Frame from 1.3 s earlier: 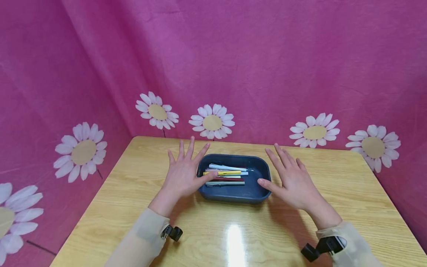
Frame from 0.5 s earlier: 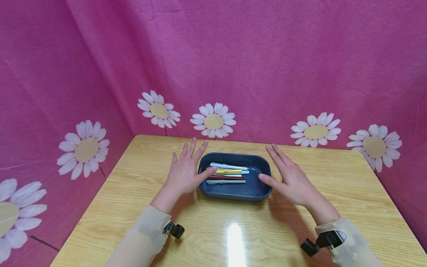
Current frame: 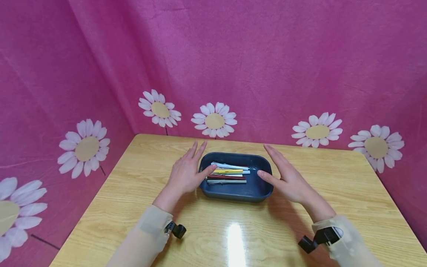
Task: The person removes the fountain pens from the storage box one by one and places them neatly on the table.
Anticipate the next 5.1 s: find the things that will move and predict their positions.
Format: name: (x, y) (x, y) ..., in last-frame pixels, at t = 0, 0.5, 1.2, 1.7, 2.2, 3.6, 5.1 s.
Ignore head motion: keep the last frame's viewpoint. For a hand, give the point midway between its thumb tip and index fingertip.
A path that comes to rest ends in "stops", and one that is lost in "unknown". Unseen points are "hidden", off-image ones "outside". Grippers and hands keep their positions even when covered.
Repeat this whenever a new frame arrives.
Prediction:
right hand: (262, 157) (255, 154) (250, 153) (246, 154) (244, 154) (234, 161) (229, 170)

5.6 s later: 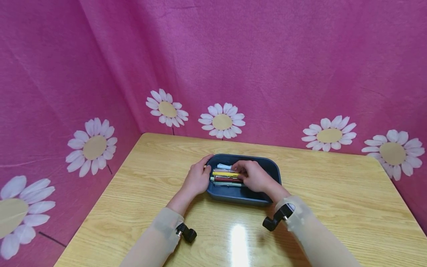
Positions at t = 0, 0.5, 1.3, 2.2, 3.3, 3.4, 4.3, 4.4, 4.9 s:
yellow fountain pen: (231, 174) (234, 173) (235, 170) (255, 167) (287, 166) (290, 167) (307, 167) (308, 168) (312, 170)
right hand: (237, 171) (239, 171) (240, 168) (259, 167) (288, 167) (291, 167) (308, 167) (308, 168) (312, 171)

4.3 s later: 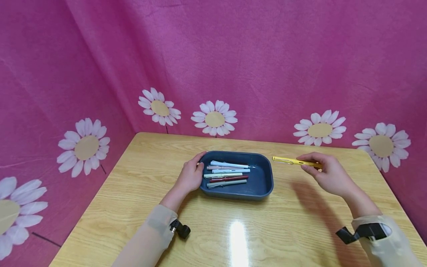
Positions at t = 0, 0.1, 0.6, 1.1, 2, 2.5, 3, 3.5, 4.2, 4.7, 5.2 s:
yellow fountain pen: (297, 162) (299, 162) (305, 166) (307, 172) (307, 177) (307, 180) (306, 180) (305, 180) (296, 180) stops
right hand: (298, 162) (299, 162) (303, 165) (305, 170) (305, 176) (304, 177) (305, 177) (304, 178) (306, 176) (303, 172) (297, 169)

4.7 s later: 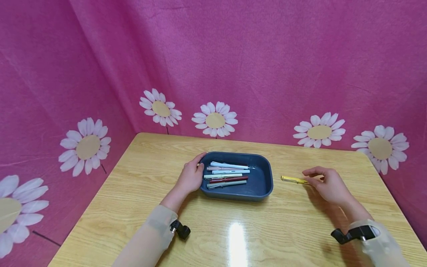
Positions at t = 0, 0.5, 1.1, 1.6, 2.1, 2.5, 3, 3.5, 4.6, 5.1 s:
right hand: (303, 173) (296, 170) (285, 167) (275, 166) (266, 164) (260, 162) (255, 161) (248, 161) (236, 161) (234, 163)

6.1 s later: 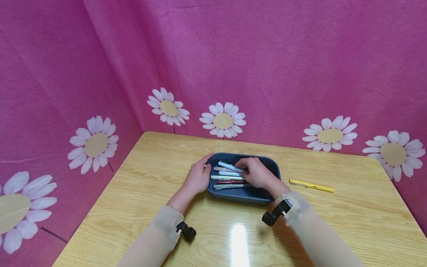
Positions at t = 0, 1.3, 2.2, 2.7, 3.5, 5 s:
light blue fountain pen: (236, 169) (238, 167) (252, 162) (266, 163) (294, 170) (313, 191)
right hand: (240, 169) (244, 168) (257, 164) (269, 165) (293, 171) (311, 191)

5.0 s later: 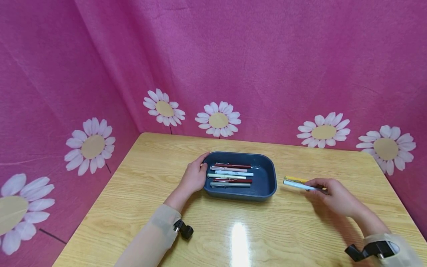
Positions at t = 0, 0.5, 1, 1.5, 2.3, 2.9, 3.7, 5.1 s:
right hand: (305, 187) (305, 190) (307, 188) (307, 189) (303, 182) (287, 172) (265, 167) (247, 164)

